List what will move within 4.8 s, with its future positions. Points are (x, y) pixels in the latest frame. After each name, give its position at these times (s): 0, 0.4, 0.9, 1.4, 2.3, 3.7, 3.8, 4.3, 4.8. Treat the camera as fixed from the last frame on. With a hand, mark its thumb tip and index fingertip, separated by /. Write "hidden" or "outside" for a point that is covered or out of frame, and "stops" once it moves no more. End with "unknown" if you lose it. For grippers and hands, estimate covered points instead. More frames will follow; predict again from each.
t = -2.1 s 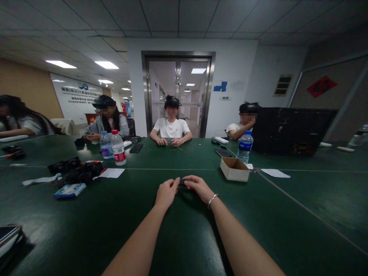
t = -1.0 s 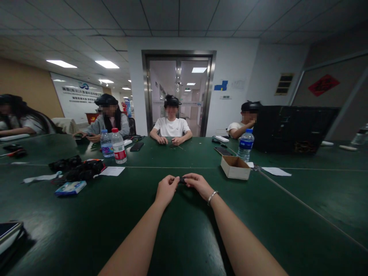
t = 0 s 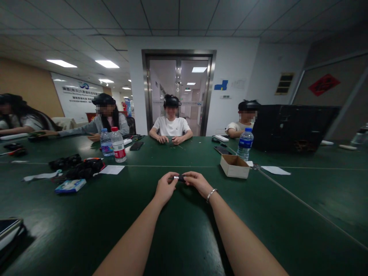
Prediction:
small black USB stick: (181, 178) (181, 178) (180, 178) (181, 178) (182, 178) (181, 179) (182, 179) (179, 181) (185, 190)
left hand: (177, 179)/(178, 176) (177, 178)/(178, 177) (177, 175)/(177, 179) (178, 179)/(178, 177) (177, 178)/(177, 178) (177, 176)/(177, 180) (177, 176)/(177, 180) (177, 175)/(176, 182) (189, 192)/(186, 193)
right hand: (184, 179)/(182, 176) (184, 180)/(182, 176) (183, 181)/(183, 176) (184, 181)/(183, 176) (183, 184)/(182, 175) (182, 185)/(183, 176) (182, 185)/(183, 176) (182, 183)/(183, 178) (183, 200)/(183, 190)

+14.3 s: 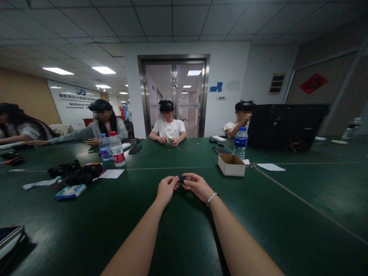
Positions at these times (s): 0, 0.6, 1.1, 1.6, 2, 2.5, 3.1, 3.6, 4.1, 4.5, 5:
left hand: (178, 177)/(179, 180) (179, 178)/(179, 180) (177, 177)/(176, 171) (178, 178)/(177, 174) (176, 176)/(176, 174) (176, 174)/(176, 175) (178, 177)/(177, 175) (178, 176)/(177, 176) (178, 176)/(177, 178) (180, 177)/(177, 176) (178, 176)/(178, 179)

